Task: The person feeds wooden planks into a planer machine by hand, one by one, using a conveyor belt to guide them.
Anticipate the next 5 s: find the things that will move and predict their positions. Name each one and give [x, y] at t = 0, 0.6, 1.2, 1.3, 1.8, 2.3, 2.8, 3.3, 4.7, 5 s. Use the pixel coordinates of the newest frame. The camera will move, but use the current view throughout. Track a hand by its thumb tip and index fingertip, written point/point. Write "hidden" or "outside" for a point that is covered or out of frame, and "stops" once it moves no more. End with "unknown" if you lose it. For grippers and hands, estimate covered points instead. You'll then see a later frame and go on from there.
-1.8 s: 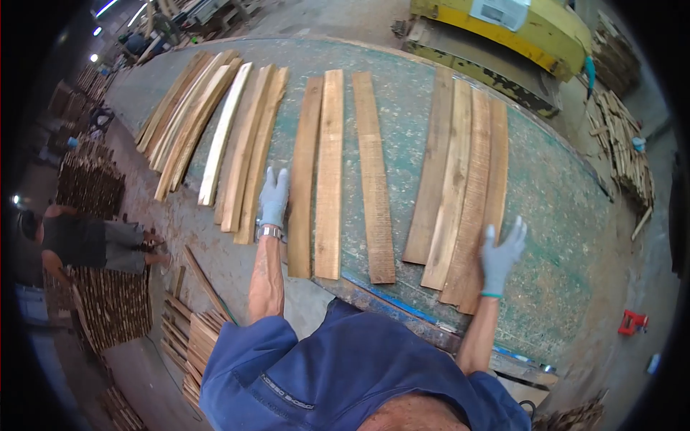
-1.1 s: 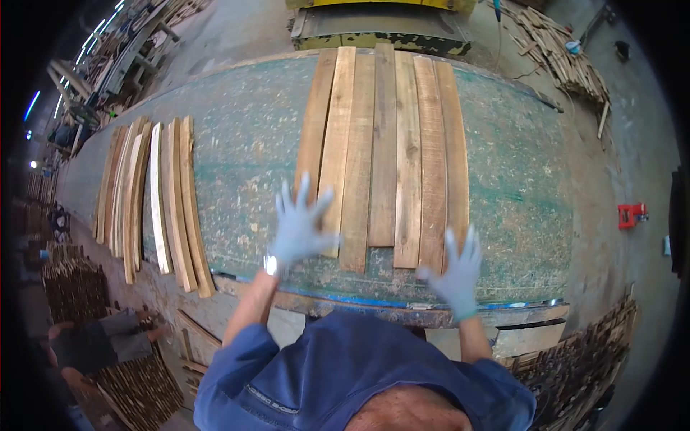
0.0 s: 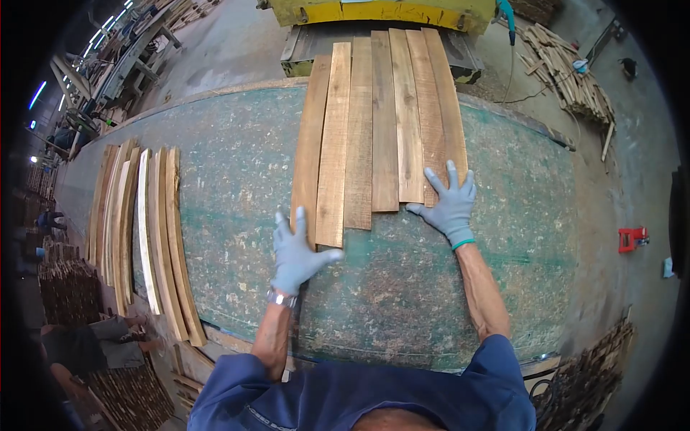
brown wooden plank: [308, 145] [295, 147] [314, 121] [314, 116] [313, 82] [310, 51] [303, 48] [270, 56] hidden hidden
light wooden plank: [333, 140] [333, 140] [337, 132] [338, 128] [334, 85] [329, 52] [317, 46] [283, 54] hidden hidden
rough tan wooden plank: [359, 129] [359, 129] [359, 129] [359, 129] [354, 89] [346, 55] [334, 51] [297, 51] hidden hidden
grey-brown wooden plank: [384, 119] [384, 119] [384, 119] [384, 119] [377, 84] [365, 57] [354, 51] [310, 48] hidden hidden
pale knotty wooden plank: [408, 113] [413, 115] [411, 108] [410, 104] [398, 79] [381, 54] [372, 49] [322, 47] hidden hidden
rough reddish wooden plank: [429, 113] [436, 116] [434, 112] [432, 106] [417, 81] [398, 53] [387, 46] [334, 45] hidden hidden
tan wooden plank: [451, 108] [459, 112] [456, 108] [454, 102] [437, 80] [414, 53] [401, 44] [345, 43] hidden hidden
reddish wooden plank: hidden hidden hidden hidden hidden hidden hidden hidden [148, 186] [153, 204]
dark brown wooden plank: hidden hidden hidden hidden hidden hidden hidden [172, 196] [172, 196] [208, 252]
pale knotty wooden plank: hidden hidden hidden hidden hidden hidden hidden hidden [170, 214] [179, 235]
left hand: [340, 255]/[297, 209] [300, 228]/[282, 218] [353, 242]/[339, 189] [353, 251]/[347, 195] [340, 181]/[342, 139] [344, 100]/[339, 70] [341, 79]/[332, 53] [157, 144]/[147, 139] [152, 219]/[147, 225] [171, 217]/[167, 225]
right hand: [410, 207]/[428, 170] [409, 208]/[430, 172] [410, 206]/[428, 169] [412, 198]/[428, 162] [401, 152]/[416, 121] [388, 89]/[405, 68] [381, 74]/[396, 53] [338, 140]/[347, 114] [175, 251]/[199, 228] [188, 238]/[209, 226]

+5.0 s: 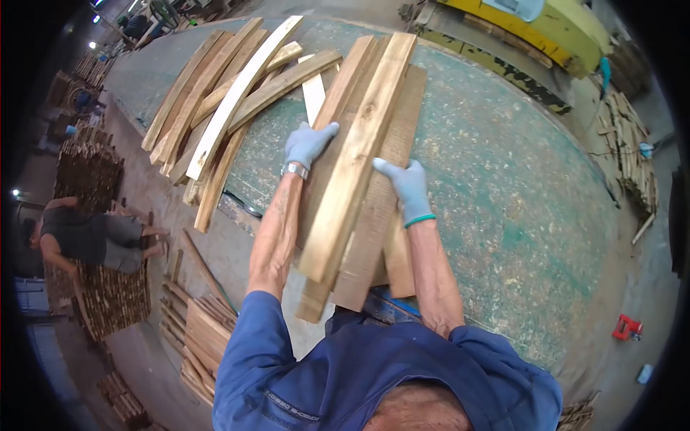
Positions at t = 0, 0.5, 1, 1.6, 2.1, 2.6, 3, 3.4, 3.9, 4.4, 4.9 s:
reddish wooden plank: [336, 102] [441, 126] [312, 111] stops
golden wooden plank: [399, 259] [399, 259] [399, 259] [465, 215] [457, 218] [457, 218] [457, 218] [457, 218] [455, 194] [466, 160] [484, 94]
dark brown wooden plank: [386, 183] [478, 217] [518, 234] [495, 203] [489, 214] [481, 228] [481, 228] [481, 228] [478, 201] [488, 165] [502, 93]
light wooden plank: hidden hidden hidden hidden [491, 192] [508, 247] [487, 231] [492, 222] [498, 203] [508, 171] [519, 100]
brown wooden plank: hidden hidden hidden hidden hidden [382, 188] [382, 188] [382, 188] [382, 188] [396, 138] [419, 82]
pale knotty wooden plank: [358, 151] [451, 193] [458, 187] [382, 119] [364, 117] [347, 134] [353, 167] [351, 165] [358, 157] [374, 125] [400, 74]
dark brown wooden plank: hidden hidden hidden hidden [359, 81] [346, 101] [345, 126] [334, 134] [349, 126] [357, 106] [382, 69]
left hand: [336, 127]/[309, 133] [445, 156]/[424, 146] [443, 199]/[427, 139] [376, 162]/[360, 116] [364, 147]/[340, 102] [337, 168]/[322, 131] [347, 162]/[326, 137] [321, 183]/[300, 150] [343, 166]/[330, 139] [347, 242]/[360, 193] [375, 184]/[385, 141]
right hand: [376, 159]/[387, 157] [476, 201]/[490, 194] [525, 220]/[534, 220] [470, 228]/[487, 215] [475, 227]/[486, 205] [489, 262]/[508, 248] [466, 243]/[485, 232] [428, 307]/[466, 287] [407, 301]/[437, 279] [419, 263]/[456, 231] [457, 180]/[482, 148]

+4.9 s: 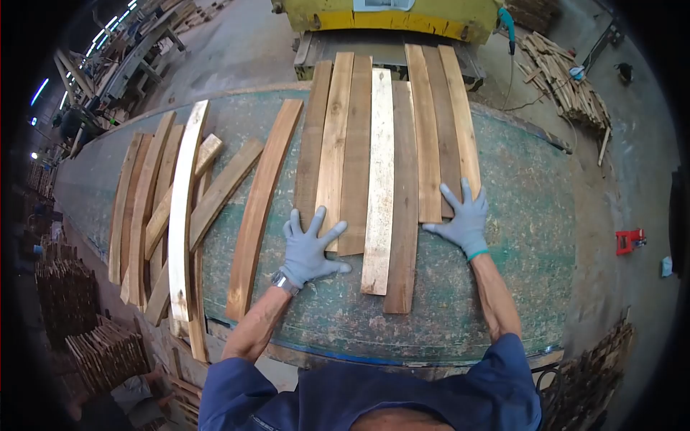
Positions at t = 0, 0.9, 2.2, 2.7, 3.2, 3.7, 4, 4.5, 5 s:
white wooden plank: [381, 178] [381, 173] [384, 115] [379, 74] [375, 61] [368, 58] [364, 59] [339, 45] [339, 45]
grey-brown wooden plank: [405, 194] [407, 180] [415, 113] [404, 69] [404, 69] [384, 67] [378, 67] [356, 47] [356, 47]
golden wooden plank: [426, 129] [427, 129] [432, 113] [418, 74] [409, 62] [399, 62] [393, 63] [368, 46] [368, 46]
dark brown wooden plank: [446, 127] [450, 130] [453, 113] [435, 74] [424, 62] [413, 60] [406, 60] [385, 45] [385, 45]
light wooden plank: [465, 124] [470, 129] [470, 113] [451, 74] [439, 61] [428, 60] [421, 60] [402, 44] [402, 44]
brown wooden plank: [357, 151] [357, 148] [362, 108] [361, 68] [358, 57] [352, 54] [348, 53] [329, 45] [329, 45]
pale knotty wooden plank: [333, 145] [332, 147] [341, 103] [343, 65] [341, 54] [335, 53] [330, 51] [317, 46] [317, 46]
dark brown wooden plank: [312, 145] [309, 147] [323, 100] [329, 63] [327, 53] [323, 55] [317, 55] [304, 47] [304, 47]
white-faced wooden plank: [180, 205] [180, 205] [180, 205] [180, 205] [180, 205] [180, 205] [180, 205] [180, 205] [209, 205]
pale golden wooden plank: [167, 205] [167, 205] [167, 205] [167, 205] [167, 205] [167, 205] [167, 205] [167, 205] [188, 191]
grey-brown wooden plank: [205, 213] [205, 213] [205, 213] [205, 213] [205, 213] [205, 213] [205, 213] [205, 213] [223, 197]
left hand: [347, 271]/[341, 225] [316, 172]/[297, 188] [373, 210]/[356, 165] [371, 125]/[358, 93] [369, 99]/[354, 72] [372, 92]/[356, 66] [367, 81]/[352, 56] [347, 99]/[341, 72] [195, 196]/[178, 200]
right hand: [425, 230]/[441, 189] [385, 286]/[387, 265] [427, 202]/[448, 169] [422, 124]/[440, 97] [415, 96]/[432, 75] [395, 89]/[410, 65] [386, 88]/[395, 63] [379, 84]/[382, 59] [219, 295]/[216, 257]

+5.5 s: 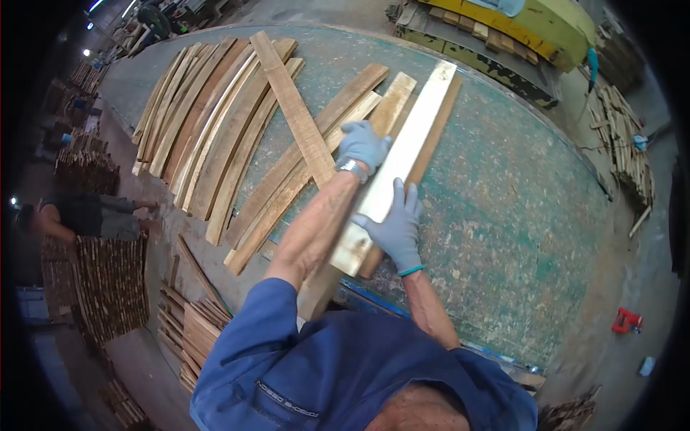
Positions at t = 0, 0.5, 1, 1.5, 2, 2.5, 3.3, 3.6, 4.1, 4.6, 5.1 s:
reddish wooden plank: [429, 145] [483, 182] [483, 182] [456, 173] [463, 163] [463, 163] [463, 163] [461, 151] [464, 133] [471, 59] [467, 43]
white-faced wooden plank: [401, 162] [454, 198] [491, 254] [475, 184] [480, 183] [480, 183] [480, 183] [480, 165] [479, 150] [486, 72] [487, 51]
pale golden wooden plank: [379, 124] [387, 225] [387, 225] [387, 225] [387, 225] [387, 225] [412, 167] [421, 143] [427, 119] [444, 43] [437, 31]
grey-brown wooden plank: [340, 242] [401, 285] [401, 285] [401, 285] [401, 285] [401, 285] [443, 192] [459, 157] [462, 122] [461, 47] [450, 35]
rough tan wooden plank: [293, 108] [297, 115] [263, 133] [379, 148] [334, 168] [338, 182] [369, 142] [377, 119] [390, 94] [413, 31] [411, 22]
light wooden plank: [296, 183] [296, 183] [296, 183] [326, 272] [366, 203] [366, 203] [387, 157] [396, 131] [405, 107] [425, 38] [425, 26]
brown wooden plank: [296, 154] [296, 154] [296, 154] [393, 192] [402, 202] [509, 240] [495, 185] [495, 185] [502, 150] [502, 75] [498, 53]
left hand: [389, 136]/[359, 125] [318, 136]/[286, 105] [257, 176]/[248, 136] [380, 174]/[367, 133] [322, 220]/[309, 176] [321, 314]/[324, 280] [357, 263]/[360, 221] [368, 236]/[374, 194] [385, 228]/[387, 184] [429, 102]/[425, 71] [439, 62]/[429, 37]
right hand: [355, 221]/[401, 183] [412, 223]/[459, 204] [464, 285]/[488, 279] [453, 197]/[474, 187] [353, 200]/[396, 180] [481, 261]/[504, 245] [365, 288]/[375, 264] [390, 241]/[415, 212] [433, 233]/[462, 217] [465, 114]/[484, 98] [468, 71]/[486, 60]

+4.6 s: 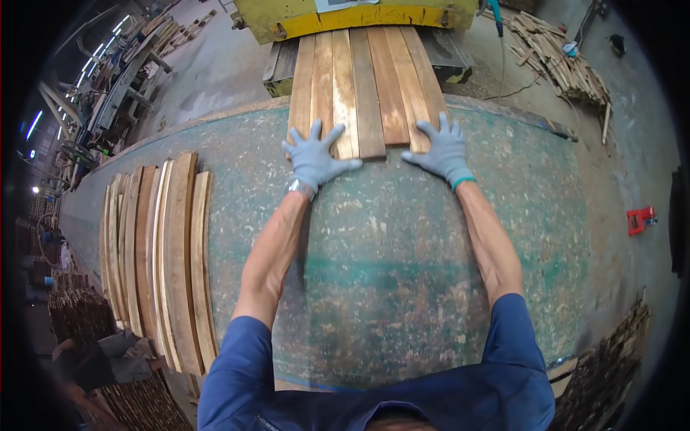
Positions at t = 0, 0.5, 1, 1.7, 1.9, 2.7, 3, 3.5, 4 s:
reddish wooden plank: [387, 84] [374, 61] [369, 57] [289, 63] hidden hidden hidden hidden hidden
white-faced wooden plank: [410, 86] [400, 57] hidden hidden hidden hidden hidden hidden hidden
pale golden wooden plank: [344, 92] [332, 72] [312, 75] [266, 69] hidden hidden hidden hidden hidden
grey-brown wooden plank: [367, 92] [347, 69] [336, 69] [278, 67] hidden hidden hidden hidden hidden
rough tan wooden plank: [301, 92] [300, 73] [288, 75] [241, 79] hidden hidden hidden hidden hidden
light wooden plank: [321, 92] [318, 68] [306, 66] [254, 74] hidden hidden hidden hidden hidden
brown wooden plank: [429, 84] [413, 54] hidden hidden hidden hidden hidden hidden hidden
tan wooden plank: [201, 269] [201, 269] [201, 269] [201, 269] [244, 270] [379, 288] [360, 313] [263, 428] [263, 428]
light wooden plank: [180, 259] [180, 259] [180, 259] [180, 259] [215, 264] [299, 369] stops
pale golden wooden plank: hidden hidden hidden hidden [186, 242] [298, 272] [298, 272] [324, 303] [409, 297]
light wooden plank: hidden hidden hidden hidden [186, 243] [276, 252] [274, 255] [218, 261] [230, 282]
rough reddish wooden plank: hidden hidden hidden hidden hidden [260, 247] [253, 219] [205, 225] [171, 231]
left hand: [359, 167]/[340, 128] [351, 103]/[330, 77] [344, 93]/[324, 66] [160, 252]/[148, 249] [183, 247]/[164, 243] [245, 259]/[225, 230] [272, 273]/[238, 237] [211, 303]/[198, 258] [189, 295]/[167, 271]
right hand: [406, 157]/[421, 125] [389, 96]/[404, 71] [392, 79]/[401, 58] [266, 244]/[270, 204] [208, 336]/[219, 288] [391, 313]/[409, 272] [353, 313]/[377, 286] [334, 349]/[346, 291] [405, 337]/[419, 315]

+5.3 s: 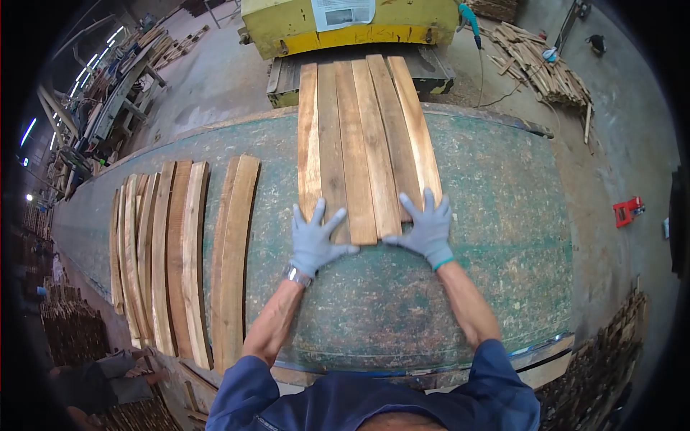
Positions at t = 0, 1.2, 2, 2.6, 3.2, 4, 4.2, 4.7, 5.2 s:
tan wooden plank: [396, 135] [367, 68] [321, 73] hidden hidden hidden hidden hidden hidden
light wooden plank: [375, 145] [355, 73] [306, 77] hidden hidden hidden hidden hidden hidden
rough reddish wooden plank: [354, 149] [324, 82] [292, 82] hidden hidden hidden hidden hidden hidden
pale golden wooden plank: [417, 131] [367, 68] [336, 71] hidden hidden hidden hidden hidden hidden
grey-brown wooden plank: [330, 149] [306, 81] [277, 85] hidden hidden hidden hidden hidden hidden
light wooden plank: [308, 145] [290, 80] [262, 89] hidden hidden hidden hidden hidden hidden
tan wooden plank: [234, 259] [234, 259] [250, 263] [387, 229] [407, 250] [407, 250] [407, 250] [361, 255] [349, 229]
rough reddish wooden plank: [220, 242] [220, 242] [230, 257] [356, 254] [356, 254] [356, 254] [356, 254] [335, 261] [333, 253]
pale knotty wooden plank: [192, 264] [192, 264] [216, 271] [301, 306] [301, 306] [301, 306] [301, 306] [279, 310] [286, 294]
reddish wooden plank: [176, 259] [176, 259] [199, 260] [302, 261] [298, 253] [451, 236] [443, 235] [386, 247] [372, 223]
grey-brown wooden plank: hidden hidden hidden [253, 314] [257, 321] [257, 321] [257, 321] [250, 320] [271, 285]
pale-sided wooden plank: hidden hidden hidden [281, 312] [257, 282] [242, 275] [253, 274] [236, 272] [248, 228]
brown wooden plank: hidden hidden [178, 240] [251, 246] [217, 281] [215, 279] [215, 279] [218, 289] [232, 241]
left hand: [355, 251]/[342, 211] [339, 105]/[324, 80] [186, 261]/[169, 260] [271, 256]/[246, 243] [233, 276]/[201, 268] [255, 289]/[241, 273] [252, 289]/[242, 273] [255, 326]/[224, 294] [260, 265]/[240, 236]
right hand: [385, 238]/[404, 197] [373, 95]/[382, 78] [225, 328]/[230, 291] [386, 277]/[392, 245] [303, 307]/[314, 270] [466, 293]/[478, 264] [450, 284]/[459, 264] [393, 299]/[406, 271] [374, 276]/[395, 247]

